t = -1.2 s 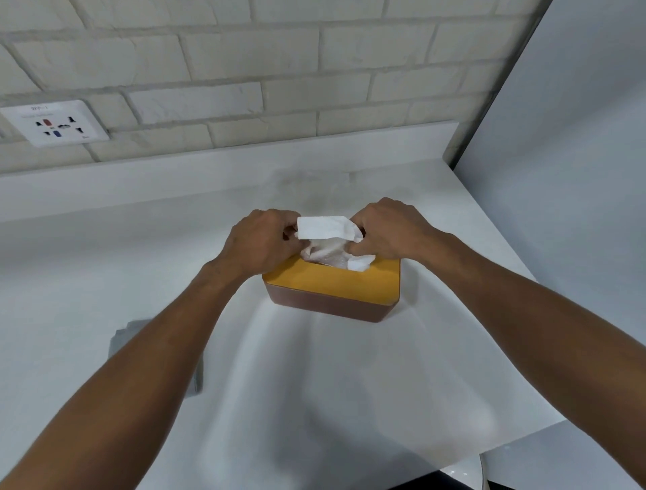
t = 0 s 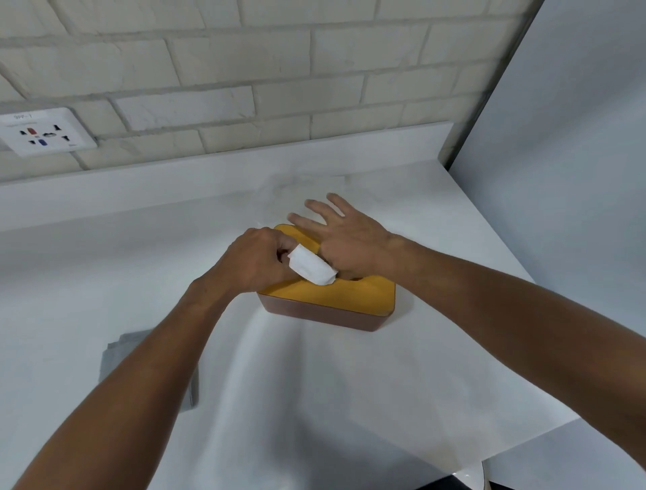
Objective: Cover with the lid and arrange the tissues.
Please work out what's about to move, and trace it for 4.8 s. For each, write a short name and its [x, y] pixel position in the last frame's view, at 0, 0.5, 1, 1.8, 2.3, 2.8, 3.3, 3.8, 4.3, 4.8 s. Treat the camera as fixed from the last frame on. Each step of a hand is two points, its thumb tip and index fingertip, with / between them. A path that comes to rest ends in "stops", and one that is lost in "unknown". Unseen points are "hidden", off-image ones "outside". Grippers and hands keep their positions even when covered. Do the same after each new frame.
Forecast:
white tissue: [312, 265] [309, 262] [309, 253] [344, 201] [354, 183] [344, 208] [325, 193] [335, 212] [341, 207] [341, 207]
left hand: [294, 268]/[291, 267] [292, 255]/[302, 251] [294, 265]/[294, 258] [320, 236]/[299, 217] [326, 169]/[327, 144] [321, 176]/[335, 136] [287, 173]/[319, 164] [306, 218]/[316, 187] [296, 256]/[299, 253] [291, 247]/[294, 241]
right hand: [330, 266]/[327, 262] [307, 262]/[279, 236] [306, 275]/[296, 238] [337, 244]/[348, 211] [362, 197]/[357, 174] [375, 165]/[364, 157] [356, 166]/[351, 160] [346, 194]/[344, 185] [360, 254]/[358, 254] [353, 254]/[369, 255]

